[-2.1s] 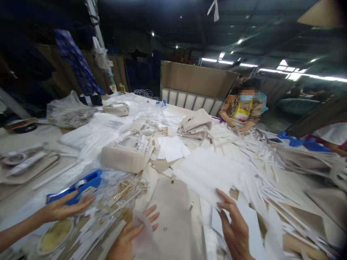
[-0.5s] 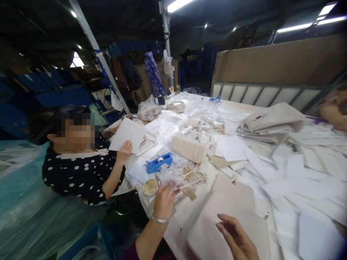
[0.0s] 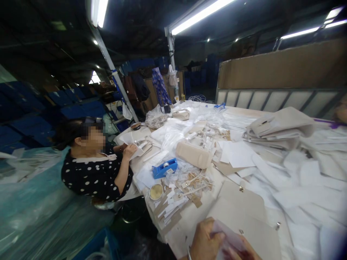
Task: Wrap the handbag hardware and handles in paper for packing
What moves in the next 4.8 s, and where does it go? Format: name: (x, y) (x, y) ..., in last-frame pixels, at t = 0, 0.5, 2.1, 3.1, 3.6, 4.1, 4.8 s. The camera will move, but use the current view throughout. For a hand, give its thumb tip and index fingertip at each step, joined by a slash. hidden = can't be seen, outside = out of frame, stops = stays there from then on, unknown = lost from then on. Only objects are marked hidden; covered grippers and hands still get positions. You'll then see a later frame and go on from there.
beige flap handbag with metal clasp: (239, 224) (239, 224) (229, 249) outside (236, 242) (241, 240) outside
small translucent wrapping paper: (228, 240) outside (221, 200) (230, 218) (232, 228) (232, 230) (231, 233)
left hand: (222, 238)/(224, 241) (233, 251)/(232, 248) (222, 192)/(220, 194) (230, 214)/(229, 212) (228, 217)/(230, 214) unknown

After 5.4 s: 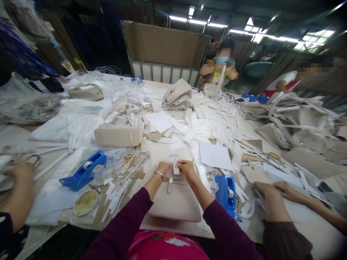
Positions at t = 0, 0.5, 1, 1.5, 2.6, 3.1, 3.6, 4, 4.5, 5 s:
beige flap handbag with metal clasp: (175, 195) (173, 192) (173, 188) (171, 182) (172, 178) (173, 177) (175, 179) stops
small translucent wrapping paper: (172, 169) (172, 166) (172, 161) (167, 154) (165, 154) (167, 153) (168, 154) (169, 155) (170, 155) (173, 153)
left hand: (174, 165)/(173, 165) (175, 163)/(174, 162) (173, 160)/(173, 158) (167, 153)/(167, 151) (165, 153)/(165, 153) (167, 152)/(165, 152) (166, 155)/(165, 154) (167, 157)/(168, 156) (167, 160)/(169, 160) (174, 155)/(172, 152)
right hand: (176, 164)/(178, 164) (175, 163)/(178, 163) (183, 159)/(181, 155) (172, 156)/(167, 150) (171, 152)/(169, 152) (172, 151)/(169, 152) (173, 153)/(171, 153) (174, 152)/(173, 154) (173, 156)/(173, 154) (175, 154)/(175, 152)

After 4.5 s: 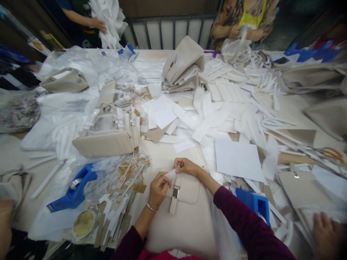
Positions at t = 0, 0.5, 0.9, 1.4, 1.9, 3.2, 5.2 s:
beige flap handbag with metal clasp: (181, 217) (181, 221) (183, 224) (184, 222) (188, 226) (188, 232) (189, 223)
small translucent wrapping paper: (172, 174) (177, 171) (176, 176) (176, 175) (176, 178) (177, 181) (178, 186)
left hand: (168, 184)/(170, 184) (178, 172)/(175, 167) (175, 176)/(172, 174) (175, 176)/(170, 173) (176, 180)/(177, 179) (182, 183)/(179, 179) (177, 186)/(177, 179)
right hand: (177, 174)/(177, 169) (178, 177)/(178, 169) (177, 178)/(175, 172) (177, 176)/(176, 175) (182, 177)/(178, 178) (178, 182)/(179, 180) unknown

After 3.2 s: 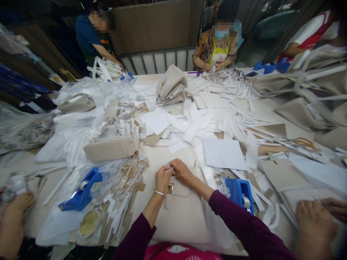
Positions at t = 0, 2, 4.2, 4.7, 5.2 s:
beige flap handbag with metal clasp: (180, 209) (182, 207) (178, 222) (178, 212) (178, 203)
small translucent wrapping paper: (170, 170) (171, 176) (167, 176) (167, 178) (166, 182)
left hand: (173, 170)/(171, 169) (170, 175)/(171, 171) (166, 182)/(165, 176) unknown

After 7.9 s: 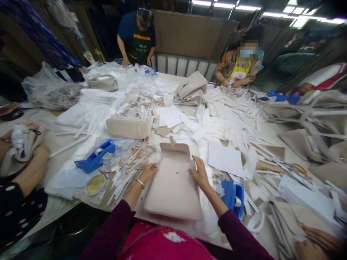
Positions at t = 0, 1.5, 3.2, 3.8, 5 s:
left hand: (159, 170)/(157, 165) (179, 170)/(178, 171) (164, 171)/(162, 169) (166, 163)/(162, 163) (176, 171)/(181, 165)
right hand: (192, 170)/(193, 157) (188, 175)/(185, 167) (197, 178)/(194, 175) (191, 165)/(194, 165) (187, 168)/(186, 164)

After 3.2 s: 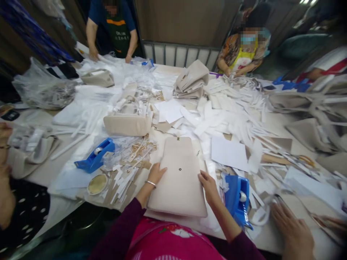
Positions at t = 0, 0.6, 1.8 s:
left hand: (165, 168)/(163, 166) (167, 159)/(163, 159) (178, 168)/(183, 161)
right hand: (200, 175)/(196, 171) (194, 161)/(196, 161) (189, 164)/(188, 160)

